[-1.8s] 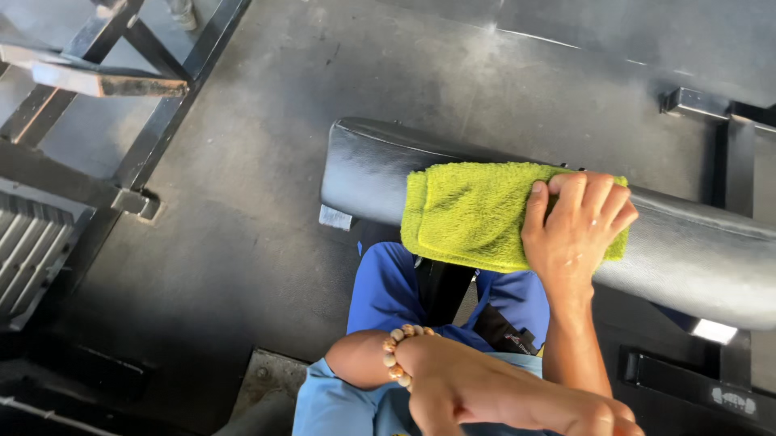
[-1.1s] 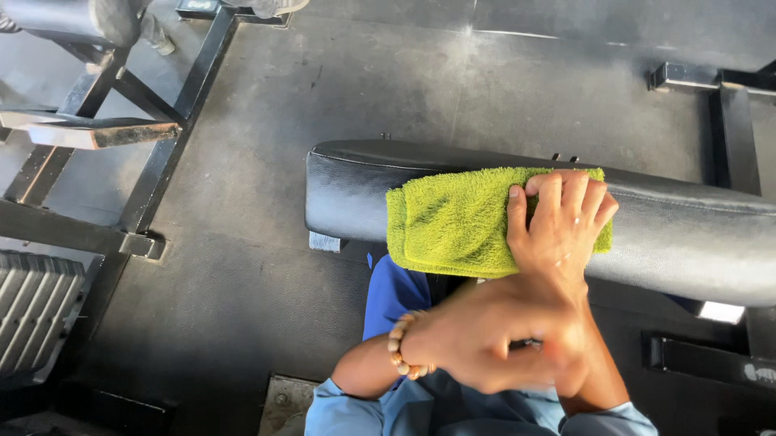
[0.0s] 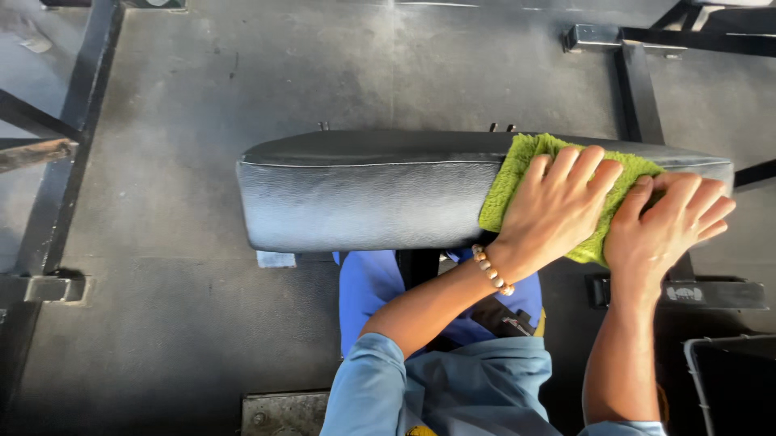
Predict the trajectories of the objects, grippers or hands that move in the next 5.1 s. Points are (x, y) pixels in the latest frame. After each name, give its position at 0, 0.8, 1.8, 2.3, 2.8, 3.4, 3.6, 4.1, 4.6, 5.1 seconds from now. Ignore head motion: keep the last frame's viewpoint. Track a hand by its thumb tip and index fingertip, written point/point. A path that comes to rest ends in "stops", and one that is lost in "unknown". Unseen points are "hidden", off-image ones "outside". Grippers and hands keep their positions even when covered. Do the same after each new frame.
green folded cleaning cloth: (584, 200) (412, 204) (293, 229) (487, 223) (590, 227) (319, 244) (460, 227) (518, 227) (302, 263) (656, 234)
left hand: (592, 176)/(601, 175) (384, 172)/(374, 176) (233, 198)/(230, 210) (480, 196)/(474, 197) (594, 196)/(588, 192) (283, 217)/(278, 220) (448, 204)/(441, 205) (515, 206)/(508, 202) (261, 253)/(258, 248) (654, 218)/(652, 206)
right hand: (649, 186)/(655, 196) (431, 190)/(455, 183) (289, 214)/(302, 208) (525, 202)/(544, 203) (643, 201)/(657, 217) (328, 229)/(336, 224) (487, 206)/(495, 204) (576, 207)/(585, 216) (331, 251)/(336, 243) (743, 204)/(735, 224)

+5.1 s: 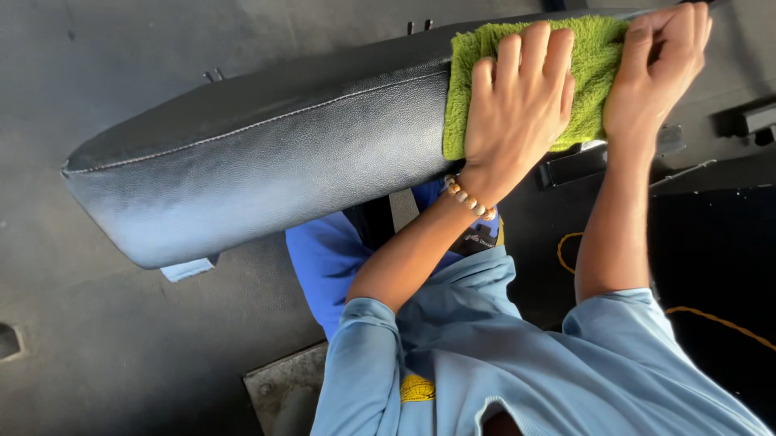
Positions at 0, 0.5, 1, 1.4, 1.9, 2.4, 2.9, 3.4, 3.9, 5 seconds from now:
green folded cleaning cloth: (564, 85) (174, 222) (346, 161) (546, 88) (178, 241) (323, 180) (445, 154) (102, 282) (418, 151) (162, 236)
left hand: (558, 66)/(552, 50) (115, 200)/(68, 223) (313, 136)/(288, 142) (559, 56)/(538, 44) (95, 232)/(79, 233) (286, 154)/(267, 157) (428, 143)/(415, 127) outside/(2, 290) (397, 144)/(398, 132) (94, 221)/(63, 213)
right hand: (648, 19)/(642, 49) (199, 197)/(207, 179) (383, 128)/(394, 115) (630, 34)/(625, 44) (203, 191)/(202, 185) (364, 139)/(374, 129) (515, 97)/(522, 102) (100, 248)/(111, 232) (468, 104)/(471, 106) (193, 204)/(187, 180)

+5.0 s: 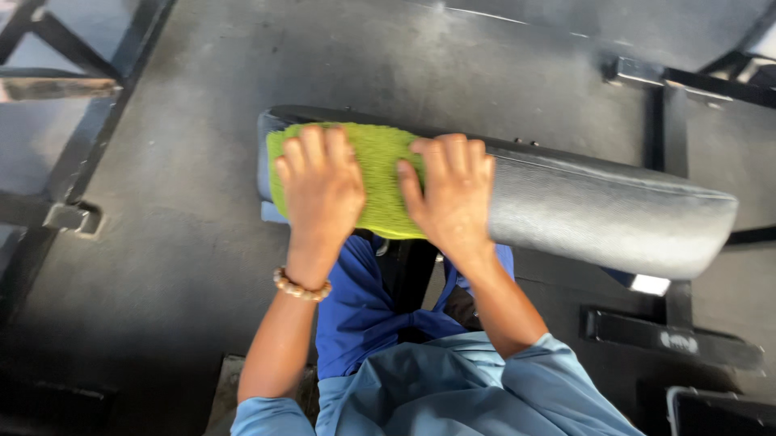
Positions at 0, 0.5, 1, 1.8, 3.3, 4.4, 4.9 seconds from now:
green folded cleaning cloth: (376, 179) (690, 221) (341, 176) (666, 230) (628, 226) (627, 221) (496, 214)
left hand: (349, 152)/(338, 139) (697, 195)/(713, 191) (303, 141)/(303, 137) (660, 208)/(675, 196) (620, 205)/(632, 192) (613, 207)/(626, 197) (475, 208)/(475, 176)
right hand: (405, 170)/(416, 153) (767, 212)/(766, 216) (364, 164)/(382, 163) (750, 207)/(751, 223) (698, 206)/(698, 224) (693, 199)/(689, 207) (543, 186)/(558, 200)

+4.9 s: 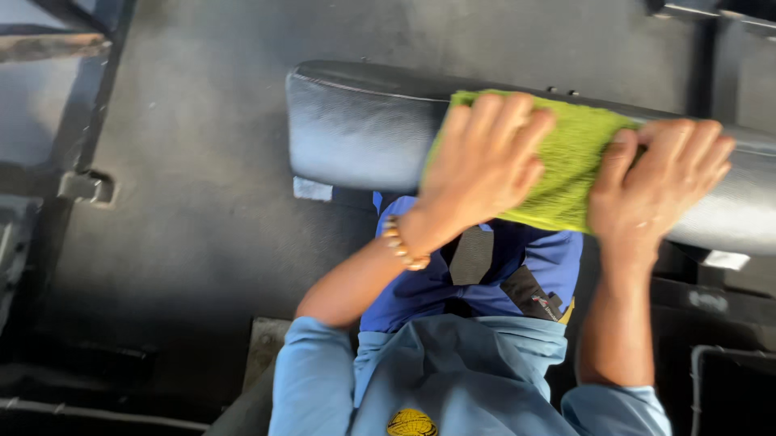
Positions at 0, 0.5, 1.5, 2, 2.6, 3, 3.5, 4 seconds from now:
green folded cleaning cloth: (563, 165) (401, 150) (432, 147) (472, 157) (698, 199) (398, 152) (543, 149) (726, 207)
left hand: (534, 157)/(542, 117) (363, 140)/(367, 117) (401, 133)/(403, 104) (428, 154)/(443, 122) (689, 167)/(717, 169) (347, 151)/(353, 114) (499, 149)/(517, 114) (718, 186)/(756, 165)
right hand: (632, 130)/(641, 147) (425, 127)/(456, 120) (483, 129)/(496, 135) (525, 140)/(539, 145) outside (434, 130)/(447, 138) (617, 126)/(618, 144) outside

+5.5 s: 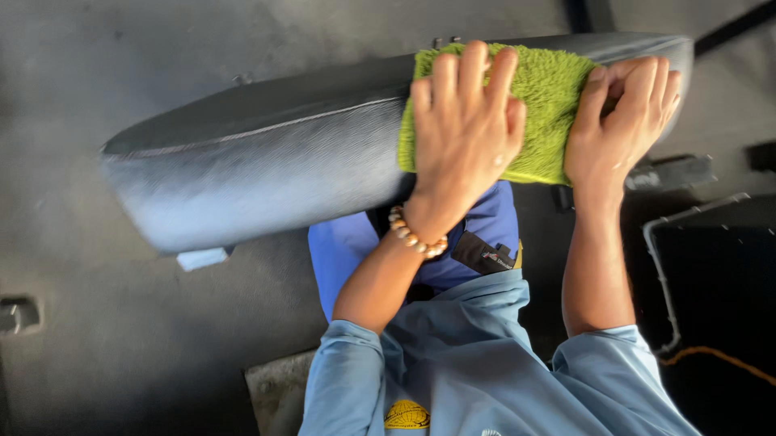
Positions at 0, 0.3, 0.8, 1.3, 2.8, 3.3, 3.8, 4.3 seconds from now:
green folded cleaning cloth: (529, 113) (282, 182) (383, 160) (578, 119) (475, 133) (164, 232) (530, 139) (404, 163)
left hand: (502, 95)/(503, 64) (236, 173)/(222, 149) (336, 164)/(316, 137) (586, 115)/(564, 60) (481, 121)/(457, 75) (95, 248)/(65, 198) (539, 130)/(509, 78) (393, 145)/(374, 105)
right hand: (606, 70)/(608, 95) (323, 147)/(341, 152) (426, 111)/(443, 124) (610, 110)/(645, 59) (499, 113)/(511, 63) (146, 235)/(150, 166) (567, 120)/(588, 72) (431, 153)/(451, 92)

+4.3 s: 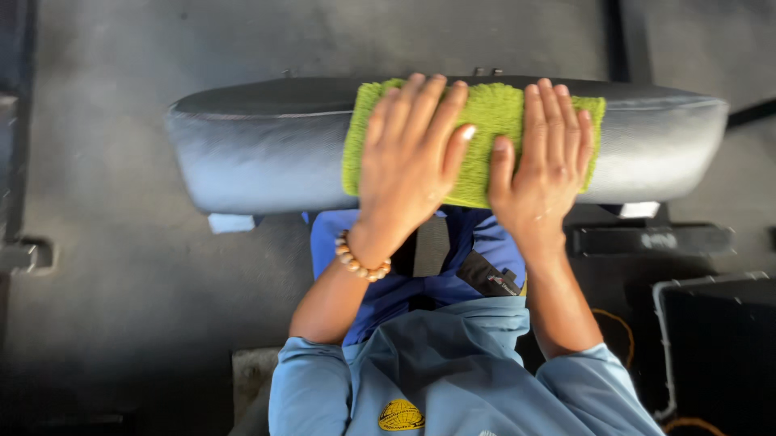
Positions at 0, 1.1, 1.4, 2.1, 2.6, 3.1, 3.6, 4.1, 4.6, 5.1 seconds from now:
green folded cleaning cloth: (475, 145) (621, 156) (494, 147) (455, 142) (619, 148) (275, 164) (454, 147) (423, 144) (409, 153) (522, 171)
left hand: (471, 125)/(460, 88) (631, 146)/(633, 90) (496, 141)/(484, 84) (443, 120)/(424, 71) (637, 143)/(643, 85) (236, 150)/(211, 104) (450, 127)/(416, 72) (403, 124)/(385, 82) (396, 130)/(368, 112) (516, 169)/(496, 138)
right hand: (504, 139)/(531, 89) (655, 161)/(698, 120) (521, 144)/(552, 94) (472, 150)/(501, 98) (656, 158)/(695, 118) (278, 174)/(285, 119) (494, 142)/(497, 100) (475, 134)/(447, 113) (428, 142)/(428, 114) (556, 150)/(562, 130)

